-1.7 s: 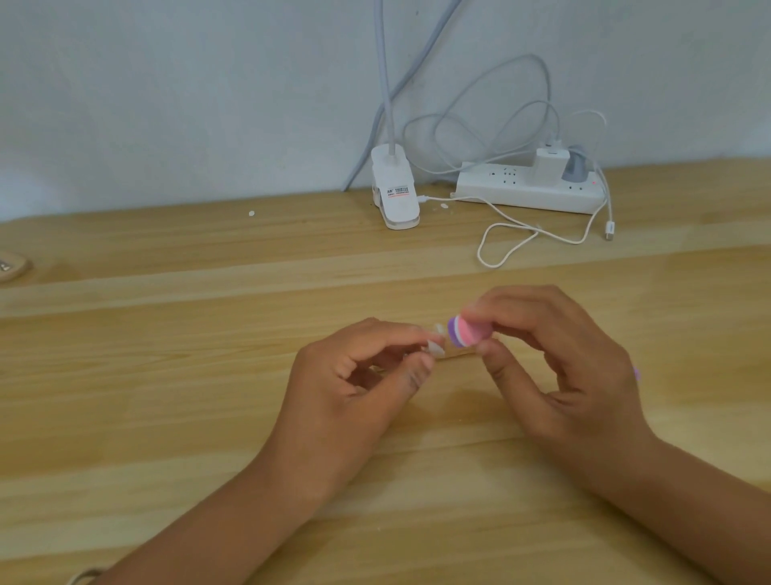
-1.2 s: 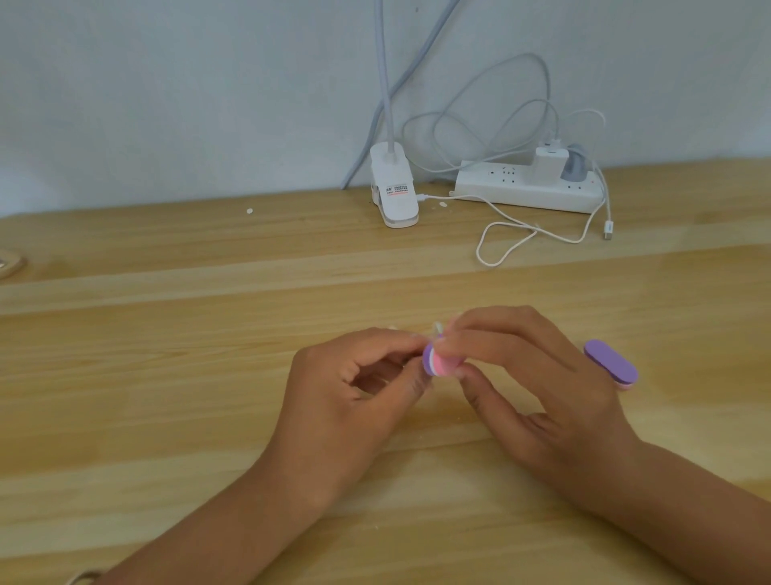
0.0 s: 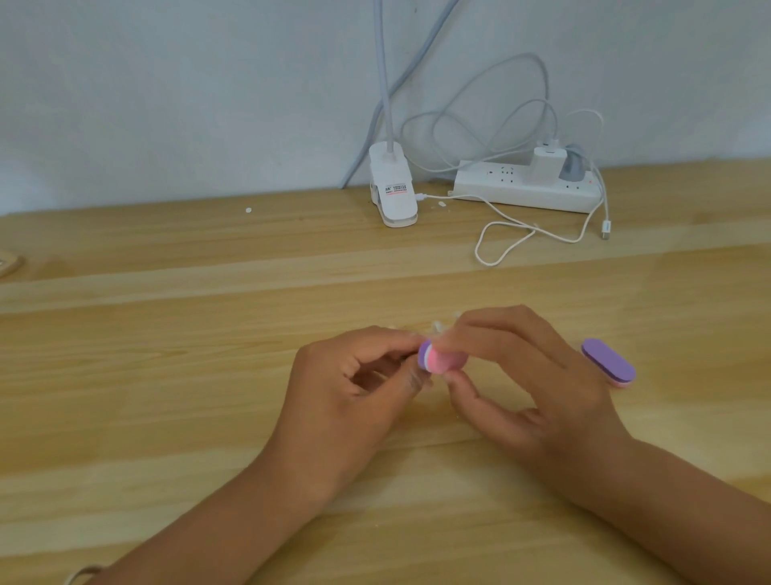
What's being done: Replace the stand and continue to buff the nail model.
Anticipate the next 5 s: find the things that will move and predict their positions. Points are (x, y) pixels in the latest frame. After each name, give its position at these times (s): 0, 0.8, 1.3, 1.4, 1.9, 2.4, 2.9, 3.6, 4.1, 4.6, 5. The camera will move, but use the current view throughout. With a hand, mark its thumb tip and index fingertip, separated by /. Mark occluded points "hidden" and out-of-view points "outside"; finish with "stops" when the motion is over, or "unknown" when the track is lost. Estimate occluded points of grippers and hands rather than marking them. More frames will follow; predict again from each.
pink and purple nail buffer: (441, 357) (458, 349) (445, 356) (455, 342) (441, 362) (444, 353) (454, 336) (465, 318) (463, 318) (461, 322) (488, 294)
nail tip on small metal stand: hidden (430, 347) (431, 349) (431, 349) (430, 347) (429, 345) (428, 344) (380, 287) (429, 338) (413, 336) (401, 342)
left hand: (441, 359)/(447, 348) (425, 358)/(434, 353) (429, 363)/(442, 356) (429, 359)/(439, 353) (429, 360)/(443, 353) (421, 352)/(435, 344) (416, 345)/(430, 343) (385, 292)/(392, 289) (426, 345)/(440, 338) (419, 355)/(412, 332) (416, 365)/(403, 345)
right hand: (456, 357)/(442, 345) (472, 358)/(455, 339) (462, 354)/(441, 337) (471, 351)/(452, 331) (457, 362)/(435, 344) (461, 352)/(443, 341) (468, 338)/(451, 325) (479, 326)/(466, 303) (473, 327)/(464, 301) (474, 334)/(463, 310) (488, 302)/(489, 282)

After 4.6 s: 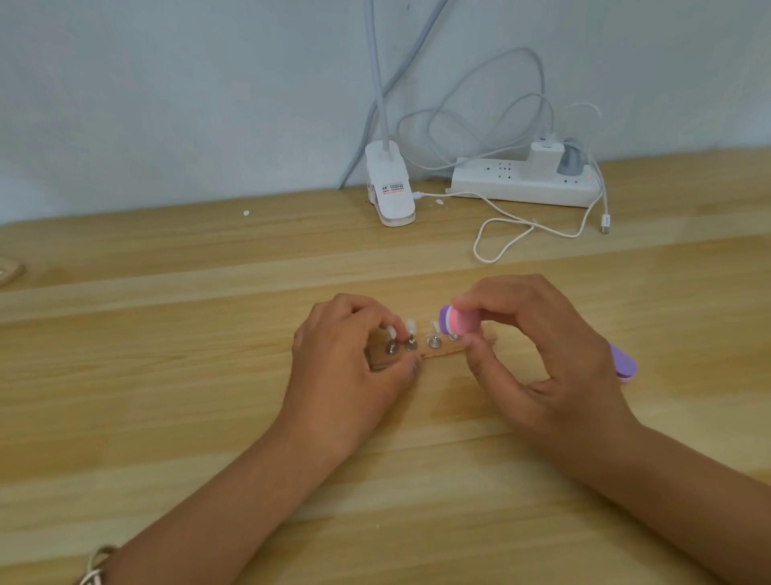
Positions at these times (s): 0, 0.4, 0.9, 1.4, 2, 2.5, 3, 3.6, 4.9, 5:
pink and purple nail buffer: (459, 320) (485, 291) (459, 314) (441, 352) (446, 346) (443, 346) (443, 345) (432, 364) (437, 367) (451, 338)
nail tip on small metal stand: (411, 335) (398, 341) (387, 357) (387, 357) (387, 357) (387, 357) (387, 357) (387, 357) hidden hidden
nail tip on small metal stand: (434, 335) (434, 335) (417, 351) (417, 343) hidden hidden hidden hidden (427, 342) (427, 340)
left hand: (418, 354)/(410, 331) (415, 364)/(401, 344) (414, 355)/(417, 355) (429, 344)/(441, 339) (427, 344)/(443, 348) (423, 342)/(438, 353) (423, 340)/(443, 352) (419, 341)/(441, 348) (437, 352)/(462, 363) (433, 348)/(458, 363)
right hand: (472, 331)/(460, 307) (485, 299)/(486, 279) (463, 329)/(453, 303) (465, 345)/(443, 319) (471, 343)/(441, 329) (468, 343)/(440, 325) (467, 344)/(442, 325) (460, 353)/(438, 336) (465, 353)/(446, 343) (471, 343)/(450, 333)

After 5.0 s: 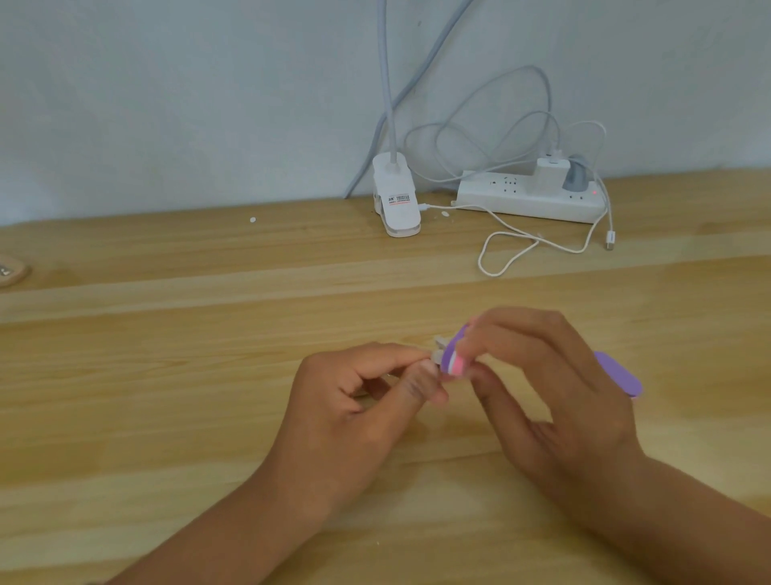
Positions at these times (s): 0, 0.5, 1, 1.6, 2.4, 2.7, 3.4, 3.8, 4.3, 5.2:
pink and purple nail buffer: (457, 353) (464, 343) (446, 383) (459, 358) (458, 367) (462, 364) (451, 372) (448, 365) (448, 368) (432, 380)
left hand: (439, 364)/(463, 379) (435, 367)/(453, 369) (446, 371)/(468, 393) (431, 369)/(448, 406) (430, 362)/(438, 412) (434, 363)/(436, 411) (433, 371)/(446, 369) (432, 372)/(441, 366) (435, 376)/(449, 367) (431, 365)/(439, 362)
right hand: (476, 359)/(455, 348) (486, 346)/(466, 337) (471, 368)/(448, 359) (484, 357)/(457, 351) (482, 361)/(458, 341) (482, 357)/(455, 346) (473, 368)/(449, 343) (475, 362)/(442, 346) (480, 357)/(442, 348) (468, 368)/(437, 346)

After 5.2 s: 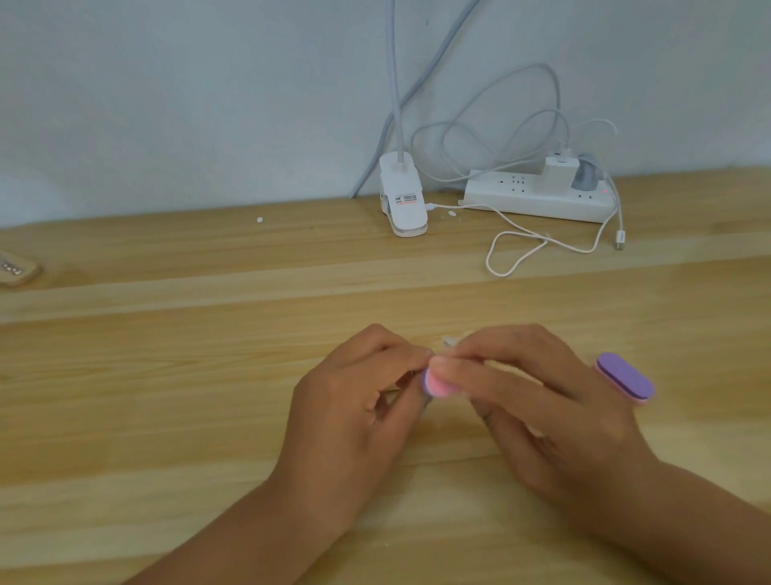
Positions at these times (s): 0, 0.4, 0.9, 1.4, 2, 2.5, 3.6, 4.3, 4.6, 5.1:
pink and purple nail buffer: (441, 381) (438, 384) (464, 360) (461, 366) (450, 393) (463, 374) (456, 353) (464, 352) (465, 349) (454, 362)
left hand: (440, 366)/(448, 363) (433, 363)/(443, 356) (438, 375)/(452, 362) (443, 379)/(454, 366) (435, 373)/(454, 365) (432, 363)/(453, 370) (450, 392)/(435, 381) (459, 404)/(440, 389) (456, 400)/(436, 389) (446, 387)/(423, 386)
right hand: (477, 369)/(445, 347) (477, 372)/(441, 351) (486, 359)/(459, 342) (493, 357)/(452, 354) (486, 372)/(449, 365) (494, 364)/(459, 352) (478, 354)/(457, 330) (490, 351)/(466, 334) (492, 347)/(468, 332) (483, 357)/(453, 335)

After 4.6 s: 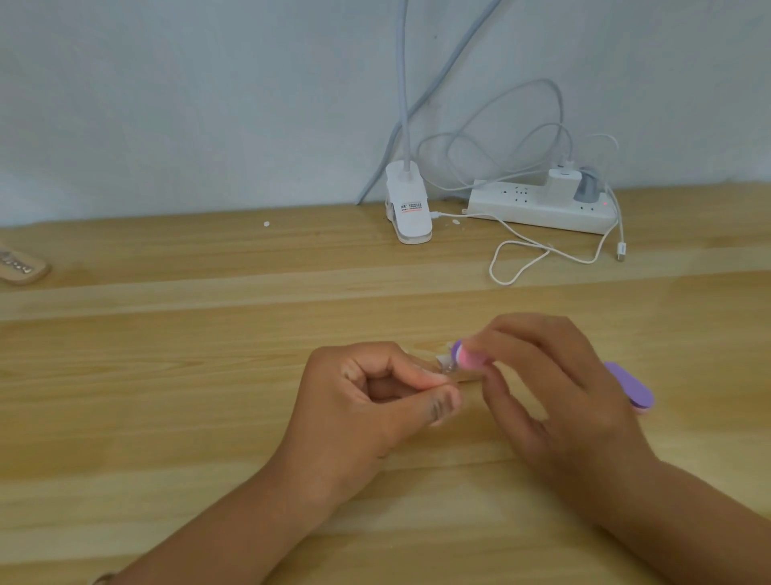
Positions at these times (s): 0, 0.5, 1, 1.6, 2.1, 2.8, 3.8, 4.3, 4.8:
pink and purple nail buffer: (470, 355) (458, 367) (452, 384) (461, 377) (459, 385) (466, 363) (455, 398) (454, 406) (469, 386)
nail tip on small metal stand: (449, 380) (441, 382) (438, 363) (442, 371) (444, 368) (447, 365) hidden hidden hidden
left hand: (462, 405)/(442, 393) (452, 392)/(429, 390) (446, 379)/(436, 356) (437, 373)/(450, 366) (440, 374)/(454, 372) (448, 370)/(462, 375) (467, 389)/(476, 398) (447, 378)/(472, 401) (459, 369)/(463, 406)
right hand: (496, 354)/(473, 339) (487, 363)/(459, 342) (482, 374)/(450, 356) (486, 369)/(455, 360) (490, 369)/(457, 361) (493, 359)/(469, 341) (491, 374)/(452, 368) (479, 378)/(439, 397) (496, 372)/(471, 351)

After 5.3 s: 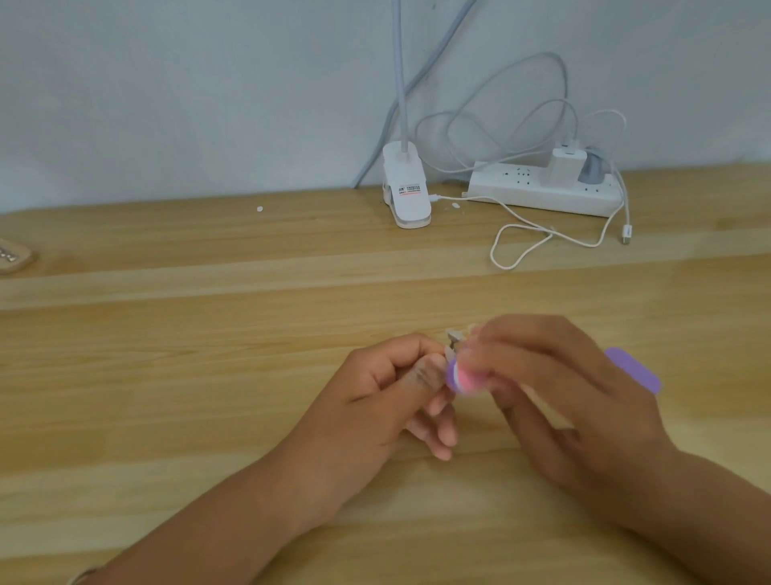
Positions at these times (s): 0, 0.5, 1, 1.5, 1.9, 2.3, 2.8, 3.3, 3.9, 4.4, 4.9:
pink and purple nail buffer: (466, 375) (457, 384) (454, 382) (504, 309) (486, 319) (484, 321) (476, 330) (487, 318) (466, 357) (446, 380) (450, 379)
nail tip on small metal stand: (449, 357) (451, 356) (436, 332) (420, 307) (433, 348) (430, 348) (414, 357) stops
left hand: (451, 356)/(460, 397) (454, 354)/(462, 397) (452, 372)/(475, 392) (414, 316)/(430, 309) (446, 347)/(444, 347) (450, 359)/(440, 340) (446, 372)/(441, 344) (456, 347)/(463, 341) (450, 345)/(459, 338) (443, 349)/(456, 339) (439, 348)/(460, 339)
right hand: (495, 361)/(460, 350) (492, 365)/(459, 352) (490, 360)/(451, 349) (522, 311)/(505, 291) (505, 322)/(485, 301) (504, 324)/(483, 302) (496, 332)/(473, 312) (503, 327)/(481, 306) (490, 349)/(468, 327) (484, 357)/(446, 355) (487, 360)/(455, 344)

